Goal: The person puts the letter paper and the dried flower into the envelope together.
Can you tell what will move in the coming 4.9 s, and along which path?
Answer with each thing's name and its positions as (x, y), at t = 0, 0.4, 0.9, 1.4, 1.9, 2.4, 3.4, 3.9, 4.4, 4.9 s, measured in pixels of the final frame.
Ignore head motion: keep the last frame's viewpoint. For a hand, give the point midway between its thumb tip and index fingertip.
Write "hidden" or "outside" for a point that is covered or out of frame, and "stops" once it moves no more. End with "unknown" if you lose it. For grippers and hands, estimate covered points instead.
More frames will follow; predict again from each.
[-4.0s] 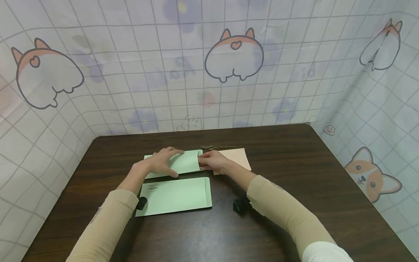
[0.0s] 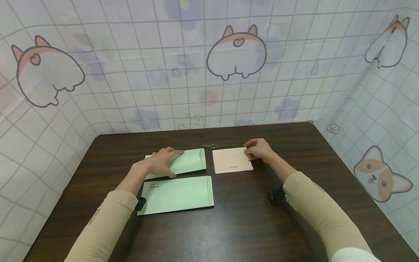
peach letter paper: (232, 160) (232, 159) (231, 158) (229, 155) (224, 154) (219, 158) (216, 157) (211, 158) (208, 158) (203, 158)
right hand: (242, 149) (243, 150) (243, 147) (242, 144) (238, 144) (233, 147) (228, 147) (224, 148) (223, 149) (218, 148)

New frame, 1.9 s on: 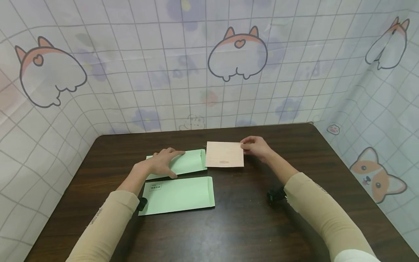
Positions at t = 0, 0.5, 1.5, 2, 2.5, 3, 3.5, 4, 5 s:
peach letter paper: (225, 154) (220, 158) (217, 158) (212, 158) (209, 159) (204, 159) stops
right hand: (239, 144) (234, 148) (229, 147) (225, 149) (223, 149) (219, 149) (216, 150) (214, 150) (209, 149)

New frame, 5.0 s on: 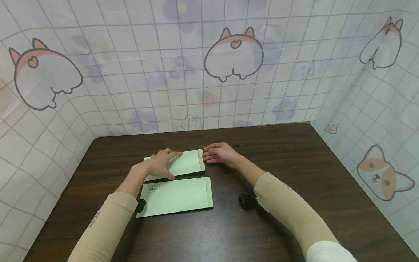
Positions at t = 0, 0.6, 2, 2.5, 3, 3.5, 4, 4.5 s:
dried flower sprig: (211, 146) (211, 146) (211, 146) (211, 146) (219, 146) (220, 146) (221, 142) (220, 146)
right hand: (206, 150) (203, 151) (229, 145) (235, 143) stops

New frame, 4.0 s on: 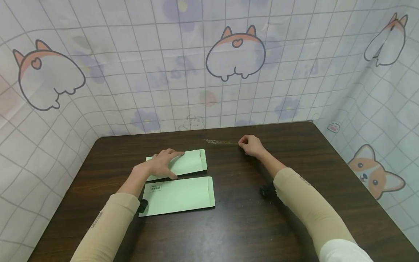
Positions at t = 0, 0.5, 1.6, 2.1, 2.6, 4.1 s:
dried flower sprig: (221, 143) (221, 147) (215, 154) (208, 156) (205, 157) (203, 159)
right hand: (238, 144) (238, 145) (231, 150) (224, 153) (221, 155) (212, 157)

